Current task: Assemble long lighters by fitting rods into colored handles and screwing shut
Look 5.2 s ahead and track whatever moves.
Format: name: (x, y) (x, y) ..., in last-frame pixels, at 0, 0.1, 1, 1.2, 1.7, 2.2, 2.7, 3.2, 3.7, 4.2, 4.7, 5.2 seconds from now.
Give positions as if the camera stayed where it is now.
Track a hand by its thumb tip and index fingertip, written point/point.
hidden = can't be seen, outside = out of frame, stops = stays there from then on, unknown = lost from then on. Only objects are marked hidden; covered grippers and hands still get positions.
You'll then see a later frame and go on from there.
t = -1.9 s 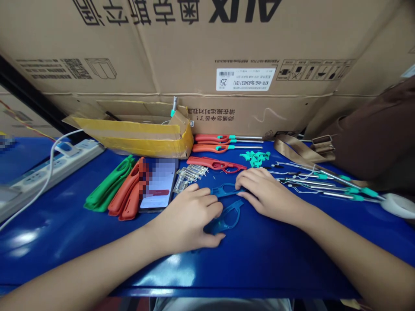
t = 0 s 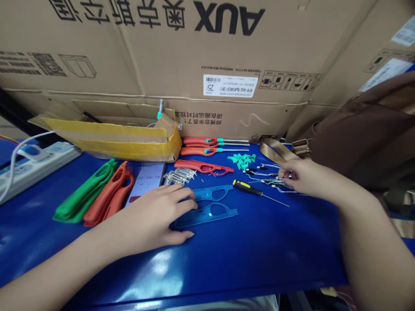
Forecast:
metal lighter rod with wires: hidden hidden (284, 165) (266, 159) (259, 190) (266, 182) (266, 184) (258, 178) (250, 196) (249, 203) stops
black and yellow screwdriver: (254, 191) (254, 191) (254, 191) (254, 191) (254, 184) (261, 179) (257, 179) (254, 188) stops
blue handle half shell: (206, 214) (206, 213) (213, 210) (213, 211) (213, 211) (213, 209) (212, 209) (209, 205) stops
blue handle half shell: (210, 194) (210, 193) (215, 188) stops
left hand: (191, 230)/(197, 212) (191, 229)/(197, 211) (203, 222)/(211, 204) (205, 223)/(212, 203) (204, 220)/(210, 208) (205, 219)/(212, 202) (204, 220)/(211, 203) (202, 214)/(208, 196) (201, 206)/(207, 196) (199, 206)/(207, 202) stops
right hand: (284, 177)/(281, 180) (288, 178)/(285, 182) (280, 166)/(280, 164) (273, 165)/(273, 164) (256, 192)/(252, 191) (262, 182)/(261, 170) (265, 183)/(258, 177) (248, 181)/(252, 183) (242, 201)/(248, 203) (241, 206)/(249, 208) (243, 205)/(246, 209) (238, 205)/(237, 207)

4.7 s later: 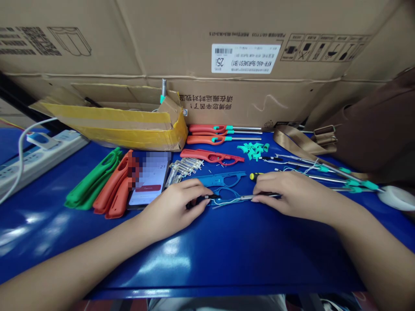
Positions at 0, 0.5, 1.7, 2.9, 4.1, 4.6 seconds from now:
metal lighter rod with wires: (261, 196) (261, 197) (253, 197) (248, 201) (250, 193) (253, 194)
right hand: (254, 198)/(257, 202) (249, 198)/(247, 200) (234, 206)/(228, 206) (226, 204)/(228, 204) (225, 196)/(219, 194) (223, 194)/(215, 192)

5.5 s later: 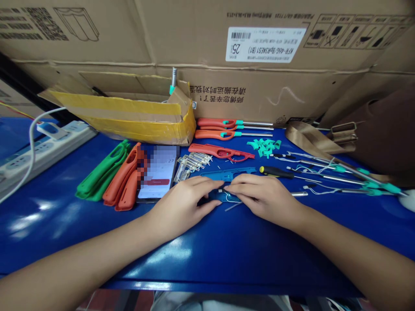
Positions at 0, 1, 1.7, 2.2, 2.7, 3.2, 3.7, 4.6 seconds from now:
blue handle half shell: (221, 196) (226, 196) (232, 195) stops
left hand: (217, 201)/(226, 185) (218, 204)/(227, 195) (219, 208)/(232, 204) (219, 208)/(230, 205) (218, 208)/(230, 205) stops
right hand: (236, 191)/(223, 193) (240, 201)/(232, 193) (245, 202)/(244, 207) (246, 200)/(242, 206) (248, 203)/(239, 210) (245, 203)/(239, 208) (246, 203)/(238, 209) (248, 204)/(239, 205)

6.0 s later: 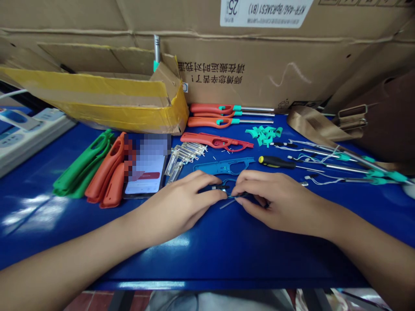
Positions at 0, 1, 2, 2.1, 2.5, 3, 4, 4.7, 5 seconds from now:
metal lighter rod with wires: (263, 193) (267, 194) (266, 193) (265, 192) (269, 192) (294, 196) stops
teal plastic trigger: hidden hidden hidden hidden hidden hidden (270, 141) (232, 198) (232, 195)
blue handle half shell: (227, 188) (226, 189) (221, 189) (221, 189) (221, 189) (221, 189) (224, 189) (219, 195) (217, 193)
left hand: (213, 201)/(226, 198) (216, 201)/(225, 194) (180, 161)/(181, 153) (181, 163)/(181, 153) (178, 161)/(174, 147) (181, 163)/(176, 149) (206, 184)/(214, 173) (229, 210)/(231, 199) (225, 206)/(233, 188)
right hand: (241, 199)/(231, 200) (252, 194)/(241, 200) (246, 198)/(246, 199) (245, 198)/(245, 199) (246, 197)/(250, 199) (272, 143)/(267, 138) (270, 143)/(271, 141) (233, 207)/(233, 198) (233, 196)/(235, 199)

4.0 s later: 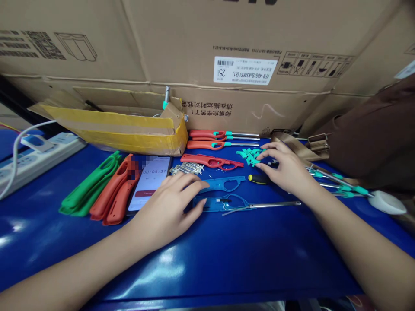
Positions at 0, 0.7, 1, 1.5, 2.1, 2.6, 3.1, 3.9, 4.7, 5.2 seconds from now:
teal plastic trigger: (257, 162) (225, 209) (225, 206) (216, 229) (220, 216) (222, 207) (222, 207) (231, 203) (228, 204) (227, 203)
left hand: (204, 199)/(211, 189) (224, 220)/(225, 210) (220, 217)/(226, 200) (218, 210)/(222, 212) (215, 207)/(222, 205) (218, 215)/(220, 212) (218, 212)/(213, 217) (213, 212)/(221, 201) stops
right hand: (257, 163)/(258, 161) (226, 214)/(227, 210) (226, 205)/(228, 210) (220, 217)/(224, 232) (226, 239)/(221, 250) (226, 200)/(231, 202) (227, 214)/(224, 213) (243, 203)/(240, 209) (240, 204)/(235, 211) (239, 203)/(235, 210)

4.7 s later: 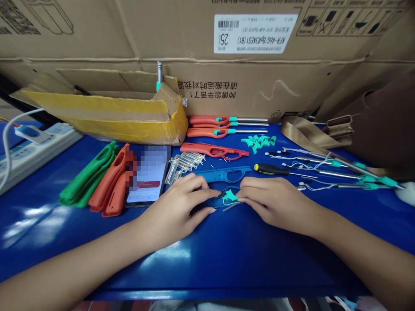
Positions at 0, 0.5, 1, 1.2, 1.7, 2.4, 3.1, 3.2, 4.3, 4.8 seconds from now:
left hand: (213, 207)/(224, 195) (213, 208)/(224, 196) (213, 212)/(224, 197) (212, 213)/(223, 198) (213, 212)/(224, 199) (213, 212)/(224, 198) (214, 211)/(223, 199) (214, 212)/(223, 199) (212, 210)/(230, 195) (204, 216)/(226, 196)

